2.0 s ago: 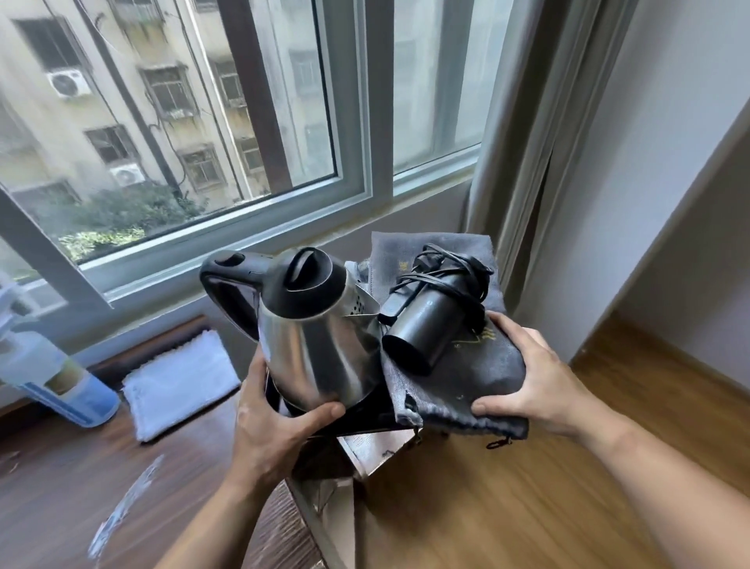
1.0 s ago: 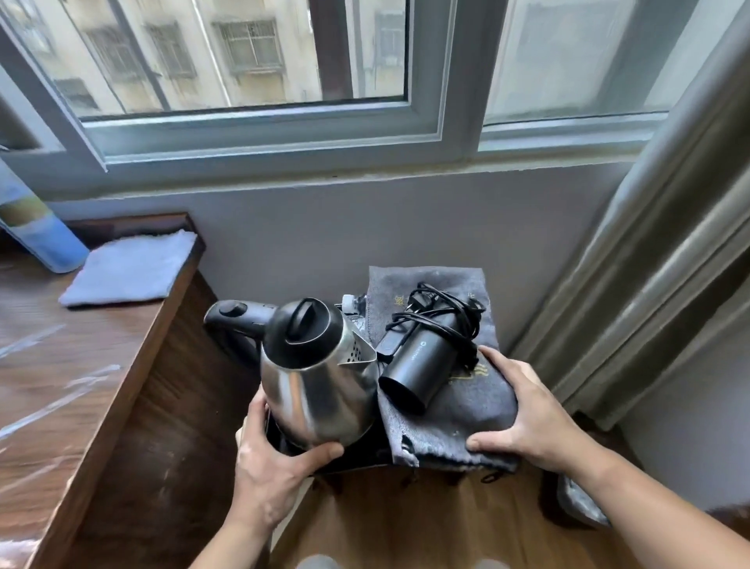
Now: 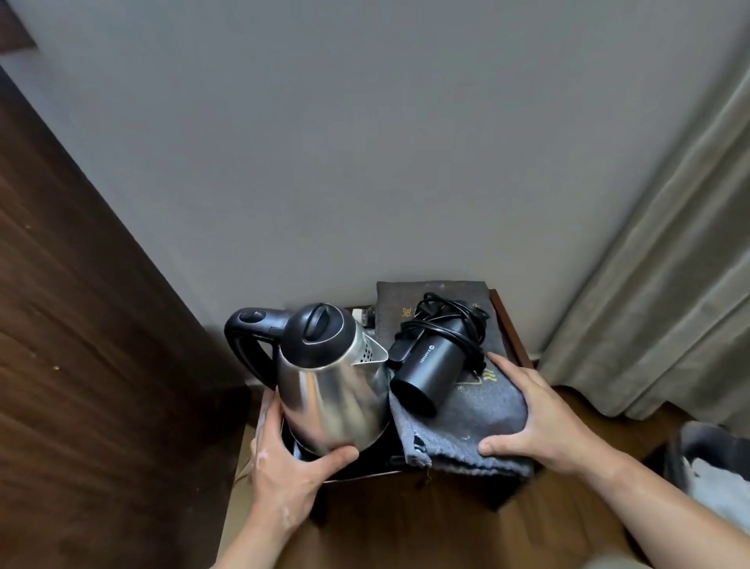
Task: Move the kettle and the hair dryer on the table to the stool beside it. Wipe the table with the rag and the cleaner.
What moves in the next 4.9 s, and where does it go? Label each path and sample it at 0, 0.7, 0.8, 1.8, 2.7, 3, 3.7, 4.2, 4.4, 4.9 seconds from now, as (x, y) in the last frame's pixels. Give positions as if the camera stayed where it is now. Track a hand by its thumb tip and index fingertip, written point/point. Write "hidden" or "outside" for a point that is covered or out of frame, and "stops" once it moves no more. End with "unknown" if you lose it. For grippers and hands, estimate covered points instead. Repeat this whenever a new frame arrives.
black tray with kettle, hair dryer and grey pouch: (393, 387) (387, 363) (387, 362) (345, 299) stops
left hand: (364, 459)/(288, 385) (359, 423)/(288, 362) (359, 422)/(289, 360) unknown
right hand: (481, 456)/(487, 350) (465, 419)/(474, 327) (465, 419)/(475, 326) unknown

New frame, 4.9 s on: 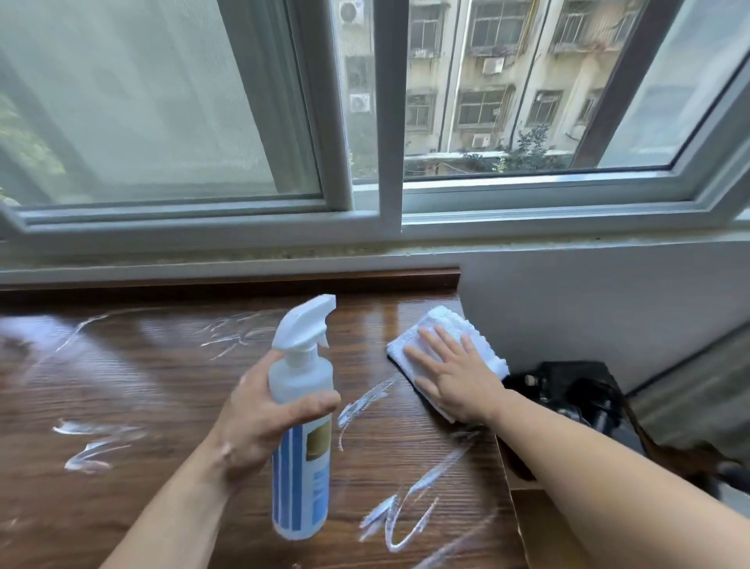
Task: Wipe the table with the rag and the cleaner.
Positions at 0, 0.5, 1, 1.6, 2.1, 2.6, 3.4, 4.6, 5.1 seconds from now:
spray bottle of blue cleaner: (301, 428) (299, 508) (321, 514) (299, 521) (290, 512) (275, 542) (248, 549) (270, 509) (283, 515)
folded white rag: (445, 358) (446, 359) (445, 357) (443, 346) (433, 359) (432, 333) (393, 378) (386, 319) (401, 374)
left hand: (340, 400)/(324, 360) (361, 488)/(358, 421) (378, 481)/(368, 444) (355, 469)/(349, 445) (343, 466)/(342, 440) (338, 489)/(323, 469) (308, 493)/(306, 463) (317, 456)/(308, 438) (342, 469)/(340, 438)
right hand: (415, 376)/(409, 350) (416, 372)/(407, 341) (415, 371)/(408, 342) (406, 354)/(399, 330) (398, 375)/(386, 354) (394, 344)/(387, 322) (357, 402)/(345, 382) (353, 329)/(344, 309) (373, 405)/(354, 382)

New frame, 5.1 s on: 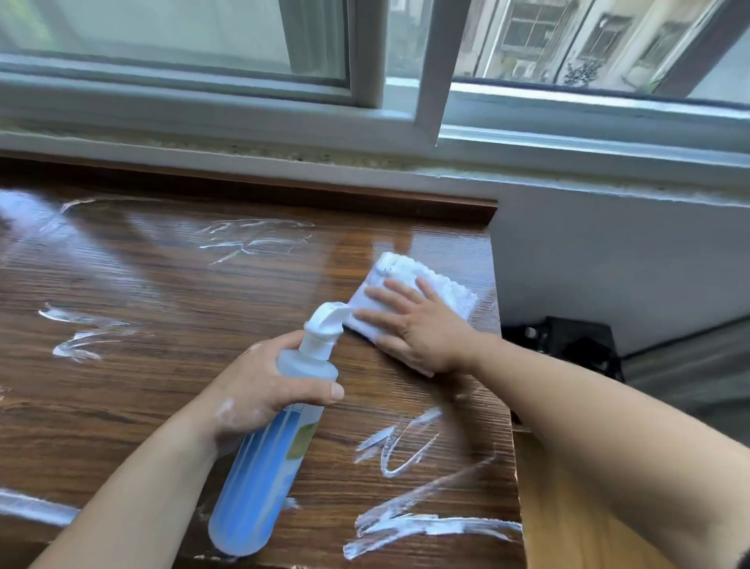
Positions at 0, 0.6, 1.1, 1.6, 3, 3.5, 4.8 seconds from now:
spray bottle of blue cleaner: (277, 434) (363, 465) (334, 440) (320, 460) (238, 540) outside outside
folded white rag: (411, 307) (460, 277) (474, 363) (466, 267) (472, 377) (463, 346) (482, 423)
left hand: (346, 399)/(344, 365) (443, 466)/(433, 421) (408, 440)/(423, 392) (393, 458)/(392, 418) (322, 539)/(341, 457) outside/(386, 504) outside
right hand: (378, 335)/(360, 309) (428, 292)/(419, 262) (442, 386)/(435, 344) (430, 269)/(434, 243) (425, 370)/(439, 334) (431, 361)/(439, 310) (457, 450)/(467, 383)

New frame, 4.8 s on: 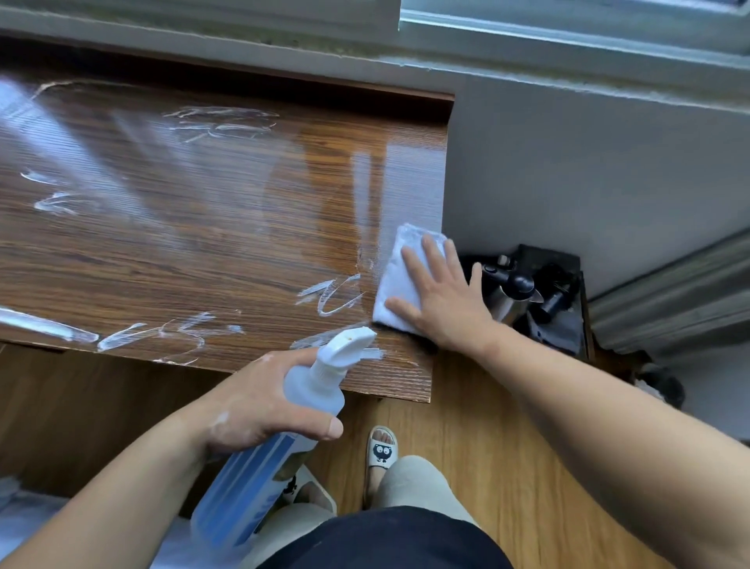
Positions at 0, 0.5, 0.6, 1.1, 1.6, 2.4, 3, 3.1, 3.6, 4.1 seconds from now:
spray bottle of blue cleaner: (273, 448) (252, 439) (252, 442) (233, 438) (221, 421) (189, 405) (183, 417) (184, 414) stops
folded white rag: (416, 279) (411, 233) (409, 221) (408, 336) (403, 247) (395, 308) (389, 286) (386, 303) (370, 237) (386, 216)
left hand: (343, 433)/(350, 381) (319, 423)/(331, 373) (318, 427)/(333, 372) (302, 418)/(318, 371) (296, 407)/(306, 354) (258, 372)/(264, 340) (249, 384)/(264, 336) (251, 378)/(266, 331) (254, 377)/(263, 337) (254, 374)/(258, 344)
right hand: (391, 298)/(408, 249) (387, 238)/(408, 202) (386, 224)/(408, 190) (377, 367)/(395, 306) (369, 253)/(396, 217) (362, 329)/(385, 275) (348, 300)/(373, 255) (342, 325)/(365, 275) (328, 246)/(351, 209) (344, 214)/(370, 184)

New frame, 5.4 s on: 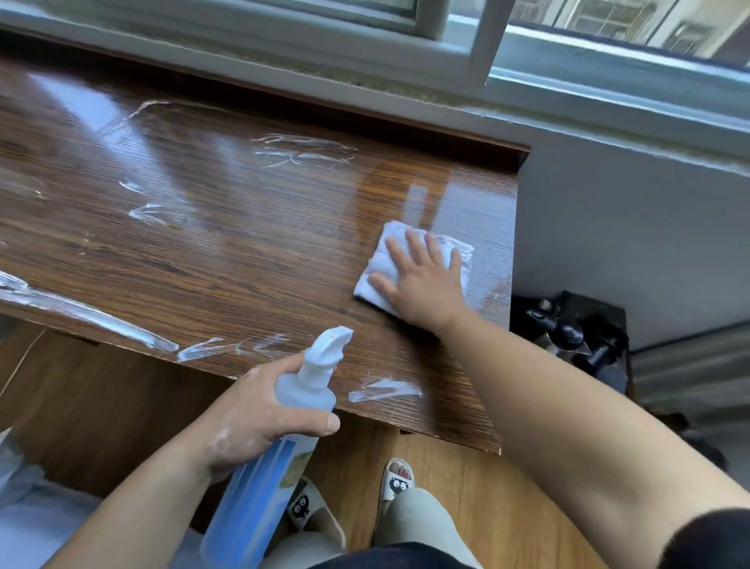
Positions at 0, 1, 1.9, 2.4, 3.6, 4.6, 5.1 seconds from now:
spray bottle of blue cleaner: (274, 458) (250, 520) (214, 495) (181, 456) (201, 331) (203, 184) (197, 156)
folded white rag: (415, 271) (441, 359) (420, 365) (403, 271) (380, 252) (389, 194) (356, 216)
left hand: (339, 428)/(342, 381) (320, 502)/(325, 445) (290, 490)/(303, 435) (239, 447)/(266, 392) (256, 318)/(271, 277) (256, 147)/(265, 144) (245, 126)/(260, 124)
right hand: (376, 276)/(391, 242) (393, 357)/(424, 315) (371, 367)/(405, 320) (360, 264)/(393, 237) (340, 262)/(358, 231) (350, 184)/(379, 160) (315, 215)/(348, 184)

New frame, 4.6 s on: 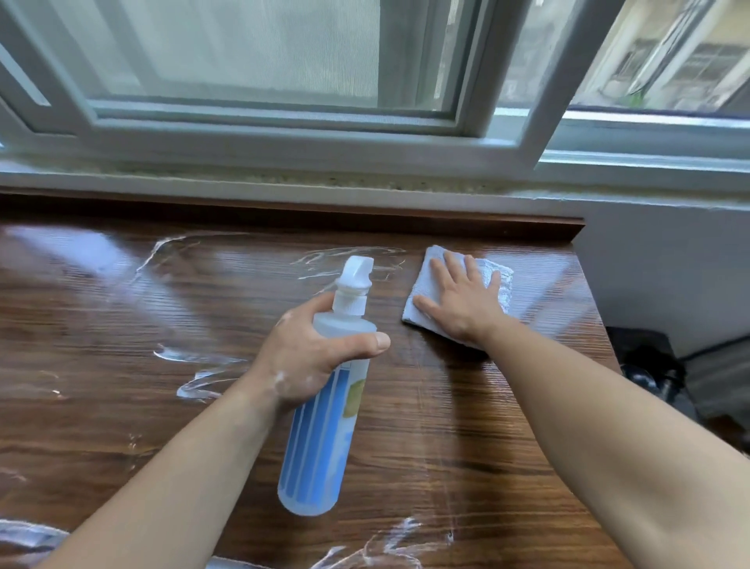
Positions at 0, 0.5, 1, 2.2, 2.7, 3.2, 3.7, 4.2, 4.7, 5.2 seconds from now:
spray bottle of blue cleaner: (327, 393) (307, 355) (281, 363) (256, 364) (227, 371) (222, 383) (239, 374) (236, 364) (235, 365) (224, 372)
folded white rag: (458, 296) (440, 335) (410, 325) (405, 327) (384, 333) (389, 267) (392, 367) (393, 301) (373, 351) (376, 295)
left hand: (391, 341)/(376, 315) (367, 313)/(360, 289) (335, 324)/(330, 297) (312, 321)/(310, 299) (278, 321)/(275, 308) (274, 341)/(280, 309) (296, 327)/(294, 305) (286, 324)/(290, 303) (285, 327)/(286, 310) (275, 335)/(278, 317)
right hand: (416, 295)/(434, 258) (395, 344)/(415, 296) (366, 339)/(373, 289) (359, 338)/(379, 286) (338, 351)/(352, 297) (348, 269)/(371, 232) (341, 396)/(356, 340) (347, 310)/(362, 267) (315, 371)/(326, 321) (322, 300)/(340, 261)

